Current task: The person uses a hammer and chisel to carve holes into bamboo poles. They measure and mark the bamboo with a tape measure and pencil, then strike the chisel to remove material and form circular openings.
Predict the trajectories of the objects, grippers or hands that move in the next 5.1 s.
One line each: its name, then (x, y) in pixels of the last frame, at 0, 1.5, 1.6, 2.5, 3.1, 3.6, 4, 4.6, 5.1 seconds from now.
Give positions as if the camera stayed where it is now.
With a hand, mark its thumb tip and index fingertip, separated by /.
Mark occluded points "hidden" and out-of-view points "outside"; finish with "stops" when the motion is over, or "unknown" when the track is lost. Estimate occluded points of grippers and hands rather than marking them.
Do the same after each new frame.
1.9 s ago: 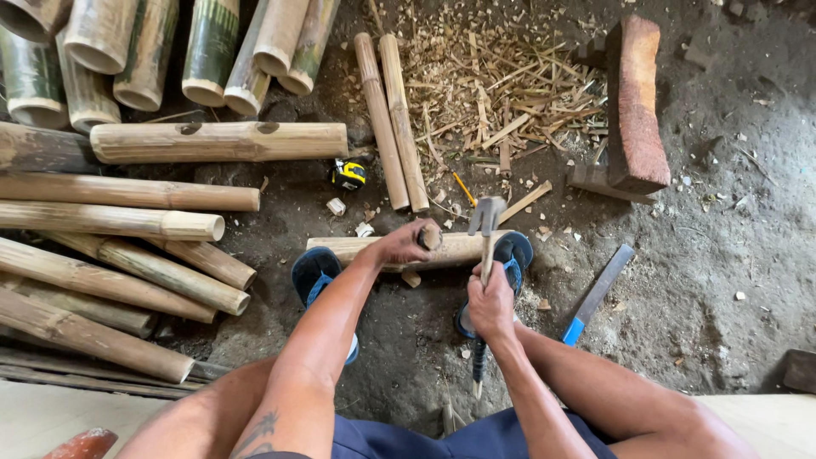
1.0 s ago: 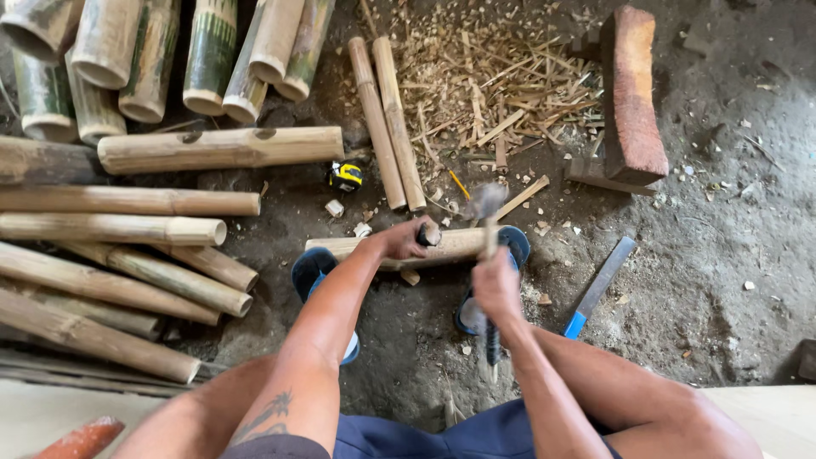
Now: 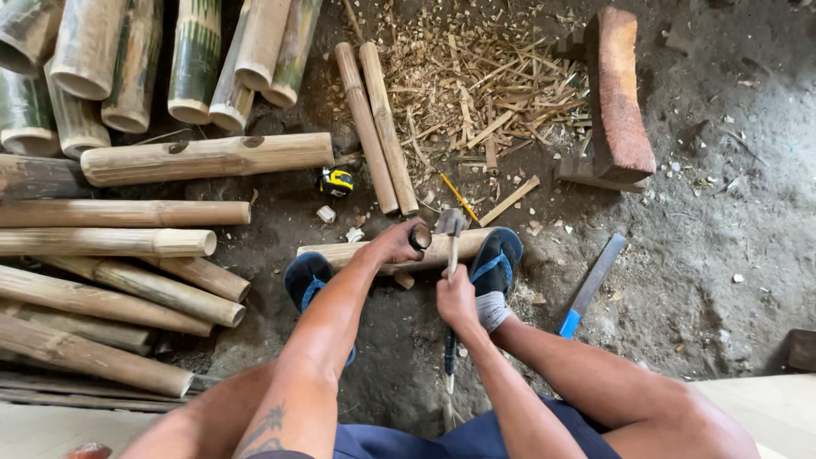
claw hammer with wooden handle: (453, 264) (443, 269) (445, 268) (366, 213) (327, 197) (366, 207) (451, 253) (446, 263) (456, 261)
chisel with dark handle: (417, 238) (346, 211) (347, 212) (348, 221) (348, 221) (350, 223) (390, 204) (360, 200) (390, 204)
left hand: (420, 255)/(425, 223) (364, 208)/(343, 193) (366, 209)/(346, 193) (370, 219)/(356, 203) (366, 224)/(351, 210) (367, 221)/(348, 210) (395, 211)/(376, 195) (380, 203)/(357, 184) (401, 218)/(395, 195)
right hand: (444, 275)/(447, 269) (433, 283)/(435, 277) (435, 282)/(436, 278) (381, 219)/(385, 205) (353, 212)/(355, 205) (384, 227)/(390, 216) (446, 264)/(449, 259) (440, 276)/(442, 272) (448, 276)/(449, 272)

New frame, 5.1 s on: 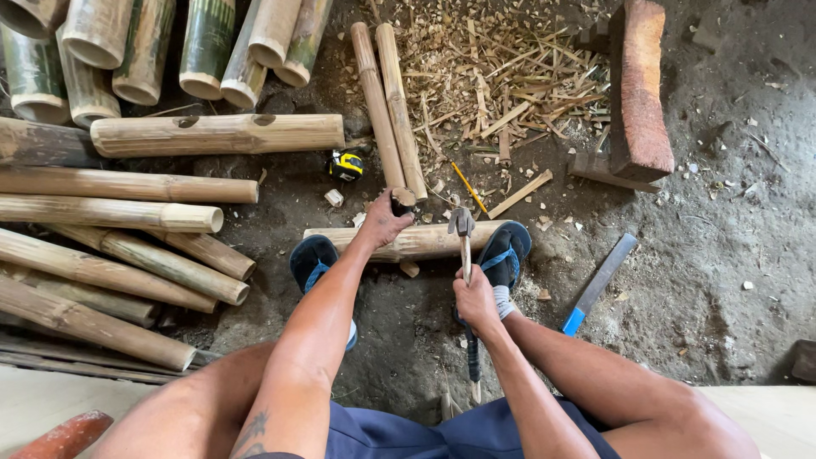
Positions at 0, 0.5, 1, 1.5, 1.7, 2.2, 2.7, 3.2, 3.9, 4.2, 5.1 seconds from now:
claw hammer with wooden handle: (467, 265) (466, 257) (465, 248) (467, 240) (444, 238) (441, 258) (454, 271) (452, 271) (449, 270) (419, 227) (325, 212)
chisel with dark handle: (402, 205) (404, 219) (388, 210) (409, 216) (405, 222) (397, 234) (339, 208) (336, 229) (343, 231) (344, 236) (349, 233)
left hand: (412, 220)/(406, 196) (410, 239)/(414, 213) (401, 227)/(396, 190) (415, 235)/(413, 202) (420, 241)/(420, 195) (401, 246)/(400, 220) (355, 202)/(329, 194) (353, 225)/(332, 215) (358, 228)/(336, 217) (363, 233)/(336, 221) (366, 230)/(340, 223)
right hand: (458, 280)/(459, 276) (460, 268)/(461, 263) (456, 259)/(461, 254) (457, 255)/(464, 248) (446, 258)/(452, 249) (439, 272)/(443, 265) (447, 285)/(451, 277) (446, 286)/(449, 279) (443, 285)/(446, 277) (423, 247)/(426, 240) (353, 232)/(353, 219)

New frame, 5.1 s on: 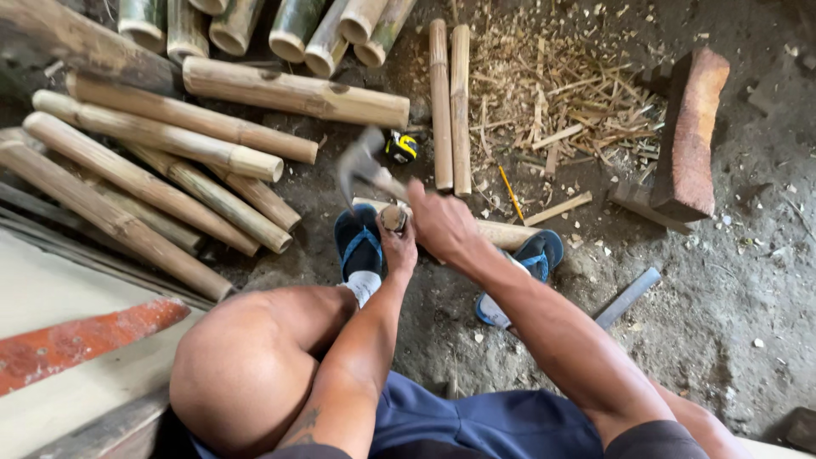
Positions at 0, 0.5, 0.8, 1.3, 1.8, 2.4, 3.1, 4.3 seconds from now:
claw hammer with wooden handle: (396, 190) (455, 224) (489, 278) (490, 297) (504, 297) (510, 289) (539, 280) (494, 287)
chisel with dark handle: (394, 222) (396, 225) (406, 194) (404, 186) (464, 244) (467, 246) (464, 247) (438, 197)
left hand: (411, 222)/(387, 211) (414, 221)/(392, 209) (421, 194)/(397, 183) (422, 180)/(388, 176) (484, 263)/(491, 237) (476, 268)/(487, 237) (468, 266)/(476, 232) (448, 206)/(439, 186)
right hand: (418, 213)/(420, 202) (463, 243)/(471, 233) (485, 287)/(487, 281) (485, 298)/(486, 293) (494, 304)/(495, 299) (498, 300)/(500, 294) (518, 283)/(524, 277) (485, 298)/(488, 294)

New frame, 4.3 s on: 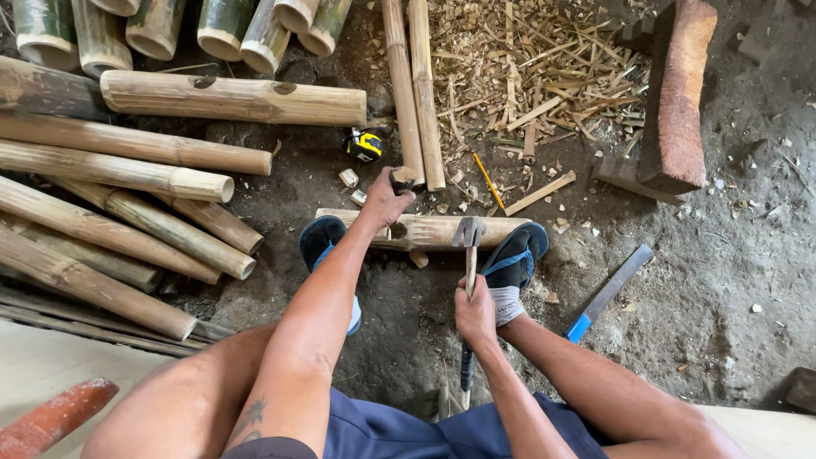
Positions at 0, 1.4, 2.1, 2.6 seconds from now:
claw hammer with wooden handle: (471, 277) (469, 190) (467, 232) (446, 208)
chisel with dark handle: (402, 185) (402, 207) (402, 187) (400, 192)
left hand: (413, 195)/(402, 173) (412, 218)/(409, 191) (413, 203)/(405, 172) (408, 213)/(405, 180)
right hand: (462, 290)/(465, 285) (449, 215)/(457, 201) (460, 243)/(467, 237) (448, 227)/(454, 220)

